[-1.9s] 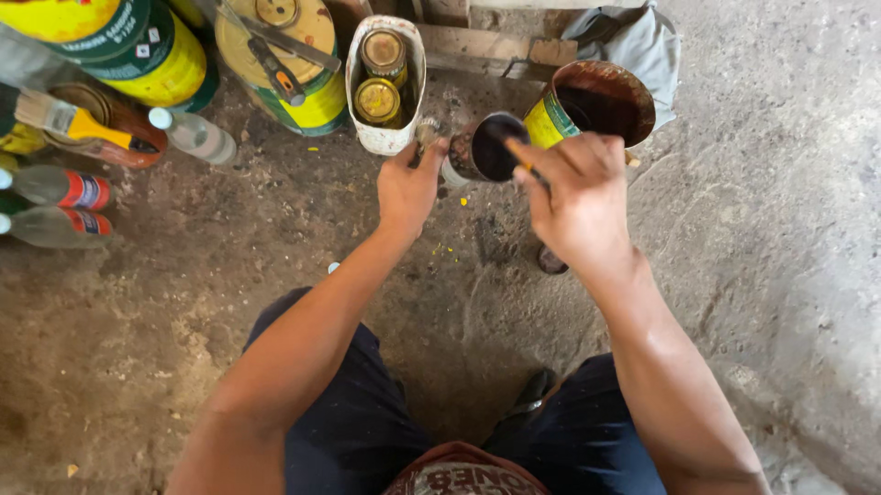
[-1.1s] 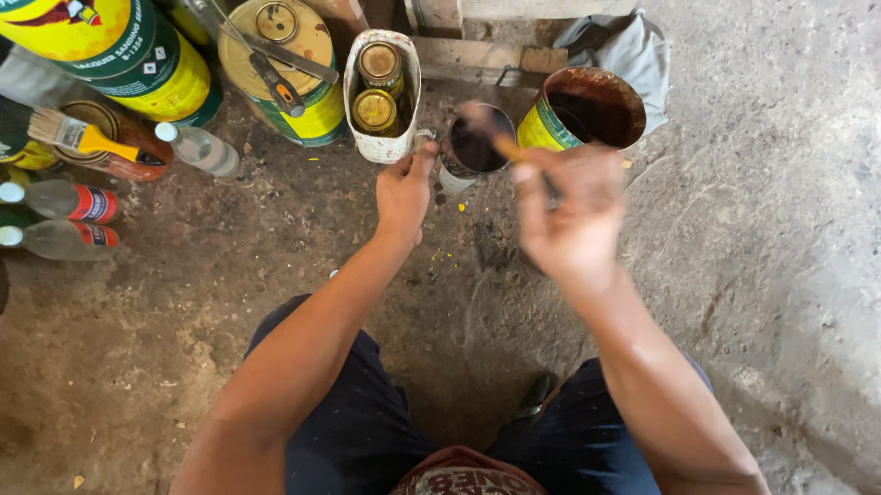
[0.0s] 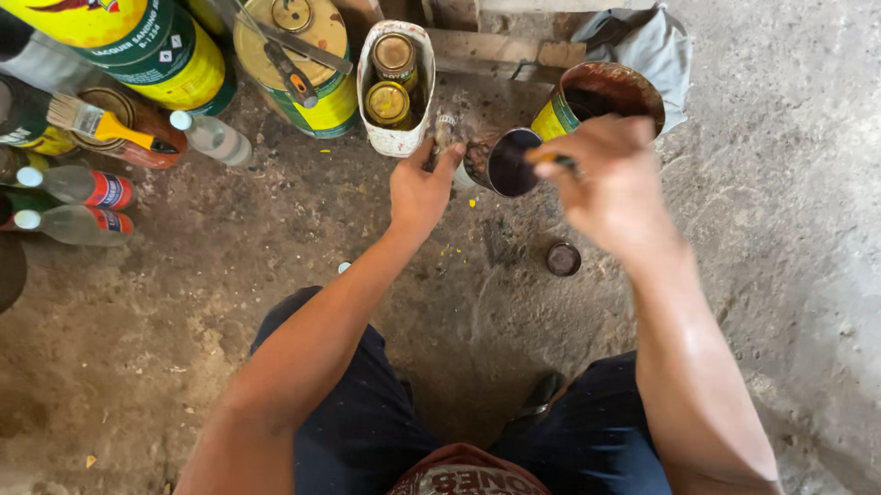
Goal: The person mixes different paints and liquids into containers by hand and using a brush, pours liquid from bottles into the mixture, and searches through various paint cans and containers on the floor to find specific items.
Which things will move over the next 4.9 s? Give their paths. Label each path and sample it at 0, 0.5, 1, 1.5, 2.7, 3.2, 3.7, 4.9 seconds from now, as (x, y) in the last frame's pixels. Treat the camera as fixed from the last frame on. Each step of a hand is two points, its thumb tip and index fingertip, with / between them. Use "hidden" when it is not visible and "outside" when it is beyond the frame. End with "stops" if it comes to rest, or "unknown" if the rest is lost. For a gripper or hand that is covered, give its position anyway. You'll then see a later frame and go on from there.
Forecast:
small brush with orange and black handle: (545, 158) (561, 165) (529, 149) (537, 154) (563, 187) (539, 157) (542, 186) (545, 167)
left hand: (458, 148)/(438, 141) (466, 145)/(432, 124) (462, 141)/(445, 140) (456, 140)/(444, 135) (460, 150)/(430, 117) (459, 145)/(428, 123) (460, 143)/(422, 125) (466, 138)/(449, 116)
right hand: (529, 173)/(529, 168) (567, 172)/(570, 172) (526, 162)/(528, 153) (529, 175)/(529, 167) (568, 170)/(577, 176) (538, 168)/(541, 156) (549, 184)/(565, 180) (540, 179)/(548, 169)

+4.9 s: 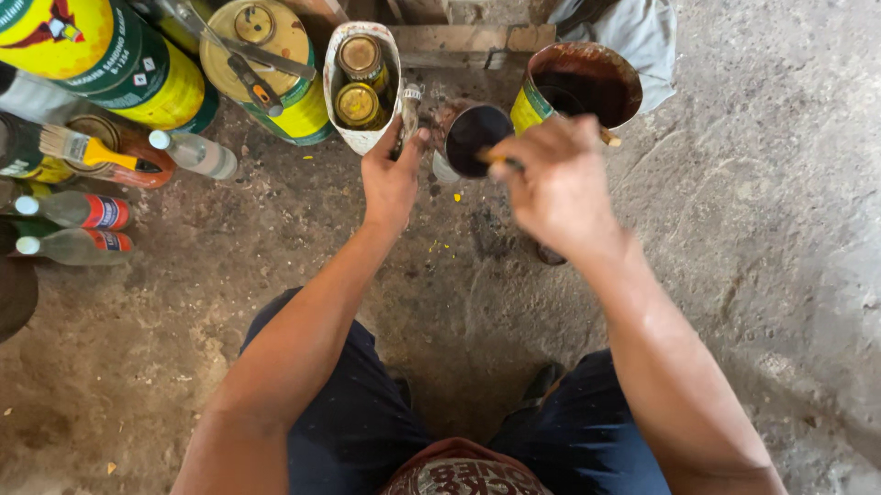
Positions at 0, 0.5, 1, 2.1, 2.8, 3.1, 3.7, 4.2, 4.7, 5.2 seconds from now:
metal spray gun with paint cup: (456, 138) (459, 136) (450, 138) (450, 152) (460, 122) (461, 120) (452, 120) (453, 123) (523, 74) (618, 39)
small brush with orange and black handle: (491, 157) (502, 115) (485, 149) (481, 153) (519, 138) (511, 107) (518, 107) (488, 129) (686, 64) (693, 90)
left hand: (424, 135)/(408, 113) (432, 135)/(439, 152) (424, 139)/(431, 160) (432, 148)/(437, 164) (436, 146)/(401, 117) (439, 145)/(402, 120) (434, 142)/(399, 123) (431, 142)/(404, 124) (502, 84)/(461, 49) (582, 59)/outside
right hand: (489, 169)/(494, 158) (506, 128)/(508, 119) (486, 158)/(490, 144) (477, 150)/(487, 144) (534, 116)/(547, 124) (518, 120)/(522, 111) (534, 120)/(530, 116) (488, 135)/(493, 125) (716, 54)/(709, 62) (722, 76)/(719, 89)

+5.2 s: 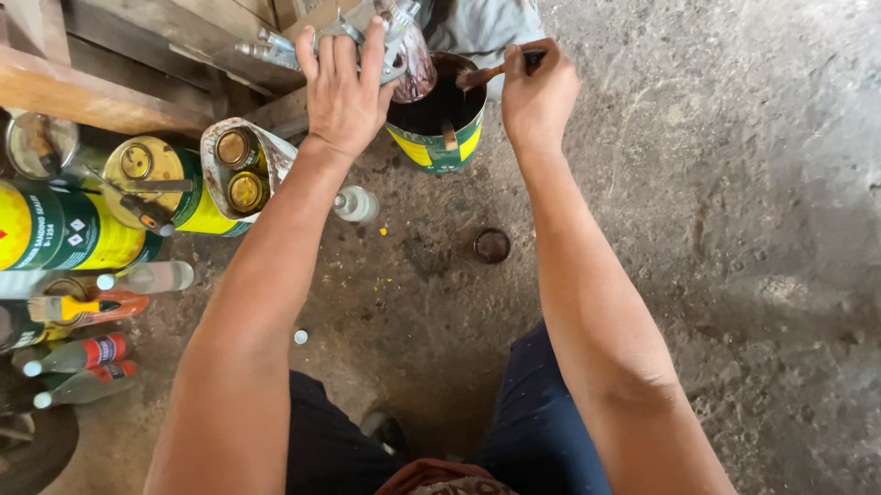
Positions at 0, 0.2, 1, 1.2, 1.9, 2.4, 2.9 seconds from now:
metal spray gun with paint cup: (395, 58) (392, 53) (393, 46) (387, 40) (372, 61) (369, 60) (365, 32)
small brush with orange and black handle: (496, 70) (489, 78) (483, 78) (489, 80) (480, 73) (480, 73) (476, 35)
left hand: (383, 85)/(369, 23) (380, 79)/(363, 14) (376, 74)/(358, 6) (371, 56)/(321, 15) (339, 64)/(318, 31) (341, 60)/(322, 24) (338, 51)/(301, 20)
right hand: (513, 47)/(521, 58) (502, 53)/(512, 61) (492, 56)/(501, 62) (493, 56)/(505, 62) (489, 52)/(498, 54) (490, 54)/(499, 57) (512, 14)/(510, 12)

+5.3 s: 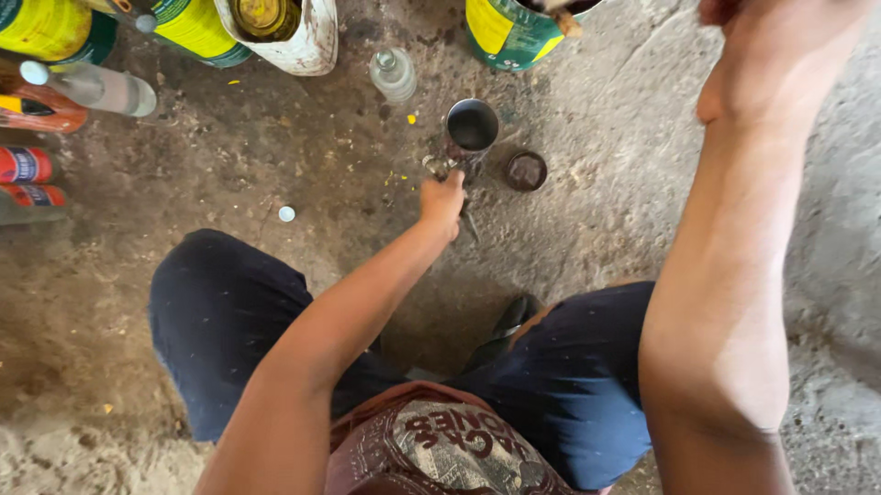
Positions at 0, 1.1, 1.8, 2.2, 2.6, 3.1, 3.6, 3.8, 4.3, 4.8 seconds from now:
metal spray gun with paint cup: (463, 148) (475, 110) stops
small round cup lid: (524, 170) (524, 170) (560, 112) (503, 78) stops
white bottle cap: (286, 213) (286, 213) (286, 213) (286, 213) (286, 213) (294, 214) (251, 163) (277, 150) (338, 141) (293, 160)
clear bottle with red label: (392, 73) (392, 73) (392, 73) (392, 73) (392, 73) (392, 73) (389, 69) (359, 108) (343, 140) (328, 139)
left hand: (461, 171)/(462, 185) (465, 168)/(446, 141) (435, 202)/(426, 164) (418, 215)/(409, 173) (231, 125)/(203, 106) (292, 222)/(289, 212) (246, 171)/(238, 155) (268, 156)/(267, 138) (327, 143)/(330, 128) (285, 150)/(278, 132)
right hand: outside (595, 147)/(608, 140) (532, 131)/(557, 90) (492, 96)/(520, 76) (484, 130)/(504, 89) (412, 119)/(403, 76) (369, 96)/(388, 42) (347, 128)/(358, 82) (349, 165)/(347, 104) (336, 160)/(333, 120)

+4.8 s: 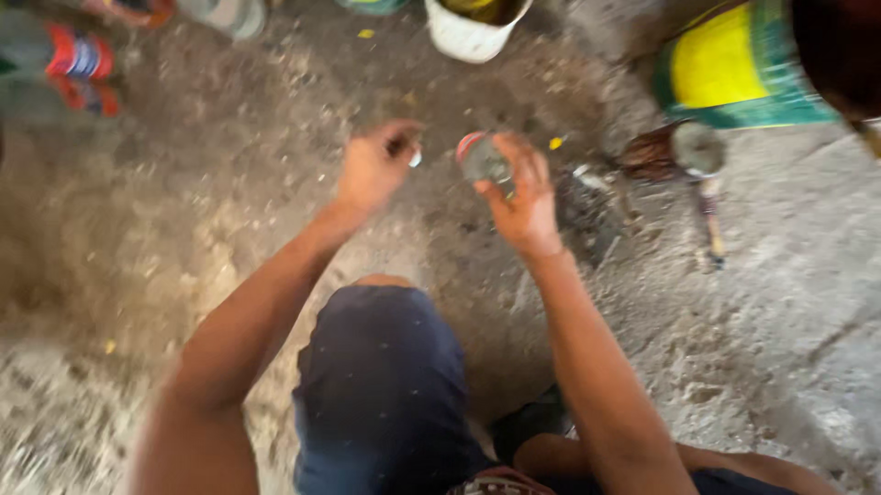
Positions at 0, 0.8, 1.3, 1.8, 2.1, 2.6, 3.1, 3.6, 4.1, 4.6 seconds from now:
white bottle cap: (414, 157) (458, 160) (482, 164) (487, 160) (479, 162) (243, 130) (150, 105) (38, 75) stops
clear bottle with red label: (483, 159) (478, 157) (475, 151) (480, 146) (476, 165) (292, 137) (90, 79) (121, 88) stops
clear capped bottle of liquid: (227, 14) (227, 14) (227, 14) (227, 14) (227, 14) (227, 14) (227, 14) (226, 11) (73, 31) outside
left hand: (414, 147)/(413, 123) (454, 180)/(452, 147) (482, 172)/(493, 153) (490, 164)/(493, 155) (488, 171)/(490, 158) (256, 141)/(239, 133) (28, 64)/outside outside unknown
right hand: (479, 182)/(499, 140) (526, 170)/(523, 144) (487, 165)/(487, 160) (491, 166)/(493, 168) (489, 158)/(492, 162) (333, 157)/(347, 127) (420, 216)/(430, 174) (505, 263)/(521, 225) (504, 272)/(513, 235) (496, 273)/(502, 238)

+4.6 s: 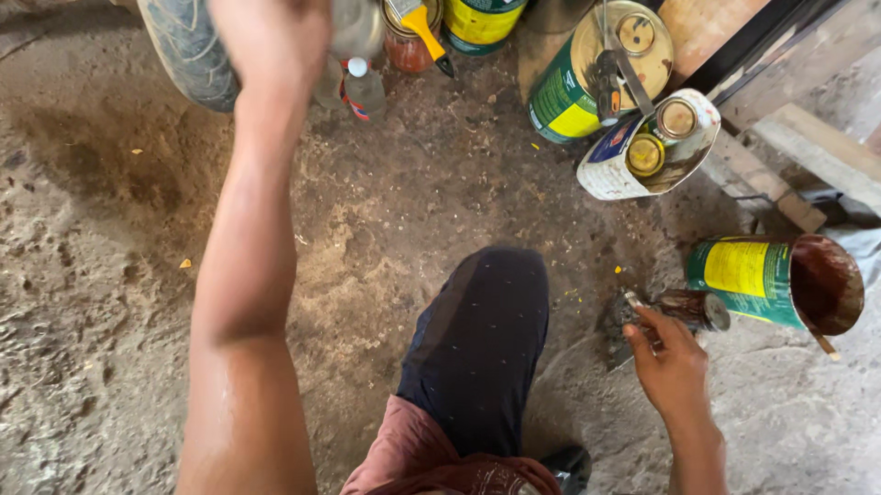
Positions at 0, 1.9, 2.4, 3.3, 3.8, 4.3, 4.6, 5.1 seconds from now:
clear capped bottle of liquid: (350, 28) (328, 129) stops
empty green and yellow can: hidden hidden outside outside outside (879, 227) (849, 229) (831, 222)
left hand: outside (339, 19)/(337, 5) (658, 232)/(701, 234) outside/(591, 14) (564, 54)/outside (770, 293)/(801, 208) (749, 287)/(764, 202) (746, 278)/(750, 196)
right hand: (629, 331)/(640, 311) (520, 220)/(529, 203) (683, 230)/(721, 187) (703, 340)/(722, 303) (717, 328)/(737, 293) (839, 308)/(844, 277) (819, 298)/(825, 276) (811, 290)/(816, 270)

